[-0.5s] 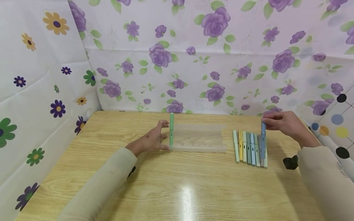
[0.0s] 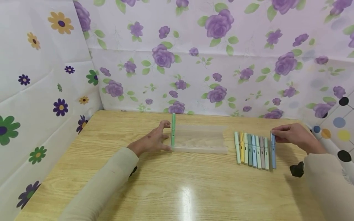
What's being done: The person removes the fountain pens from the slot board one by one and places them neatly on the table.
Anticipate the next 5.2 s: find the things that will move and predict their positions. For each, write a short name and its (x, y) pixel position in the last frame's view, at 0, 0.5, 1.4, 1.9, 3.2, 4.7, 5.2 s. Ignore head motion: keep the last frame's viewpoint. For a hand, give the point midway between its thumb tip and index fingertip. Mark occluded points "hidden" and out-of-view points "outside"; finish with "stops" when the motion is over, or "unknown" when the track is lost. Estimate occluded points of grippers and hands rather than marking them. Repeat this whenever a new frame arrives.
bright green fountain pen: (173, 131) (173, 131) (173, 131) (173, 131) (173, 131) (174, 131) (183, 129)
right hand: (267, 130) (266, 137) (267, 130) (244, 121) (197, 116) (173, 117) (184, 114)

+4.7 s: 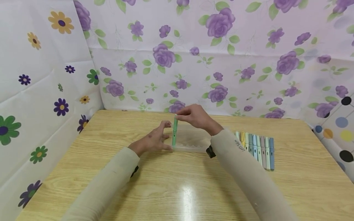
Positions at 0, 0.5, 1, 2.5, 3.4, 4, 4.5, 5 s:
bright green fountain pen: (175, 131) (184, 129) (204, 129) (269, 144) (278, 154) stops
right hand: (174, 116) (185, 113) (204, 111) (265, 124) (275, 137) (271, 141) unknown

